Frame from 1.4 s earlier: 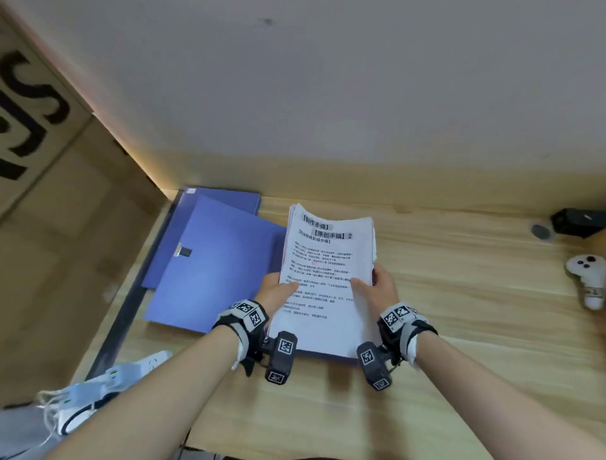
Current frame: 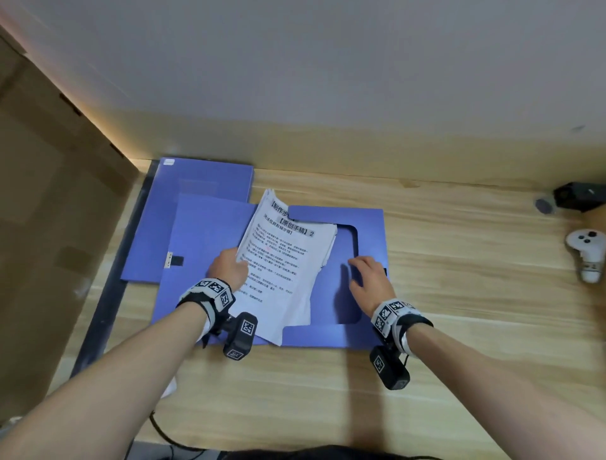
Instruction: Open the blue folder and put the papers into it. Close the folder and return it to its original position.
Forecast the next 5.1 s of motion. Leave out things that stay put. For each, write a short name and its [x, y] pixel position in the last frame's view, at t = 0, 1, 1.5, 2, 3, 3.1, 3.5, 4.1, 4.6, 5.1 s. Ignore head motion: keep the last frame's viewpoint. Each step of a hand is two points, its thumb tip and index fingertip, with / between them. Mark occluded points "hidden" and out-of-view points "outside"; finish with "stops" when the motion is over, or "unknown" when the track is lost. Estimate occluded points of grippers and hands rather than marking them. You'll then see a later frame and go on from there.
stack of printed papers: [282, 267] [247, 271] [270, 266] [311, 268] [334, 268] [334, 269] [337, 271] [336, 276] stops
blue box folder: [275, 275] [275, 275] [275, 275] [275, 275] [288, 271] [286, 272] [288, 272] [285, 275] [288, 281] [336, 285]
left hand: [244, 262]/[248, 260] [215, 273]/[215, 271] [236, 266]/[238, 264] [279, 270]/[282, 267] [318, 259]/[308, 247] [319, 261]/[296, 243] [328, 272]/[308, 246] [260, 272]/[243, 247] [199, 294]/[177, 281] [296, 269]/[290, 221]
right hand: [355, 280]/[351, 261] [287, 282]/[297, 296] [305, 280]/[320, 288] [342, 282]/[344, 261] [365, 270]/[381, 245] [366, 270]/[382, 245] [366, 271]/[382, 245] [369, 289]/[375, 260] [346, 321]/[342, 303] [364, 287]/[359, 280]

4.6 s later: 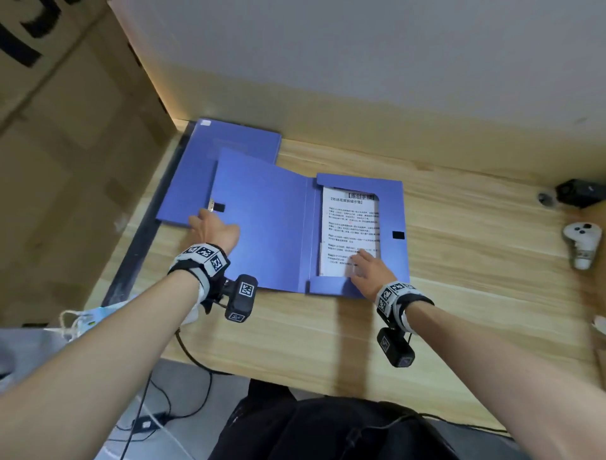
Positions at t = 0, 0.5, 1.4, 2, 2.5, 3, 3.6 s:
blue box folder: [308, 232] [352, 236] [363, 235] [361, 239] [347, 234] [258, 186] [227, 176]
left hand: [229, 232]/[209, 220] [323, 207]/[320, 168] [330, 231]/[319, 217] [340, 239]/[325, 231] [317, 220]/[301, 217] [219, 165]/[212, 165] [187, 159]/[185, 155]
right hand: [356, 274]/[352, 261] [375, 244]/[371, 240] [409, 236]/[410, 243] [408, 245]/[413, 239] [389, 236]/[390, 238] [299, 194]/[307, 195] [249, 190]/[269, 172]

